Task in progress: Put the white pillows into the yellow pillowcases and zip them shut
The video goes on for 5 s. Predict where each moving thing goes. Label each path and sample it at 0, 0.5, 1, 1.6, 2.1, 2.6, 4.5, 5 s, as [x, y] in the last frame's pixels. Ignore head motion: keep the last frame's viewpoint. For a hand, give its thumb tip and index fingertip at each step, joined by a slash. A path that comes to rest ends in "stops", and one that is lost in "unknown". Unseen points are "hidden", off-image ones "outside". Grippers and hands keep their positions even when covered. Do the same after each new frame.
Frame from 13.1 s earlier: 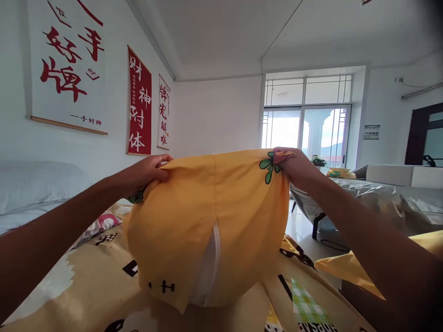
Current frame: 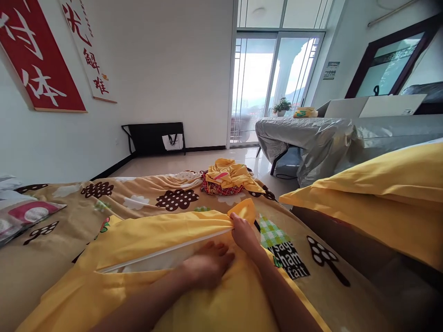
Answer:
yellow pillowcase with Hi print: [180, 269] [175, 278] [169, 285] [183, 269] [180, 265] [179, 268] [177, 272] [179, 273]
white pillow: [163, 261] [154, 282] [124, 301] [124, 301] [124, 301] [124, 301] hidden [154, 291]
right hand: [237, 230]/[228, 223] [227, 227]/[221, 224] [212, 232]/[211, 229] [225, 228]/[217, 226] [225, 227]/[221, 228] [222, 225]/[216, 222] [228, 222]/[227, 221] [228, 224]/[223, 220]

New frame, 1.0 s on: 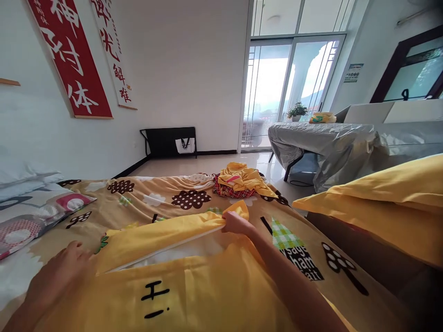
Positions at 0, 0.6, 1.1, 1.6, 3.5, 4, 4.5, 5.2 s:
yellow pillowcase with Hi print: [187, 272] [200, 259] [197, 256] [196, 258] [194, 261] stops
white pillow: [183, 252] [183, 252] [183, 252] [183, 252] hidden [195, 251] [185, 252] [182, 251]
right hand: [225, 229]/[224, 226] [238, 226]/[230, 224] [238, 225]/[234, 226] [235, 223]/[230, 220] [241, 220]/[240, 220] [241, 223]/[237, 218] [245, 223]/[238, 219] [239, 220]/[236, 216]

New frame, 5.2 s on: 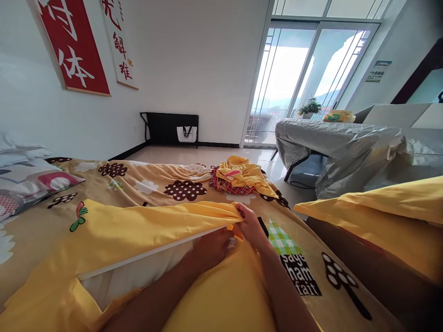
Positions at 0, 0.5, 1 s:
right hand: [234, 220]/[231, 215] [236, 221]/[232, 217] [240, 225]/[234, 224]

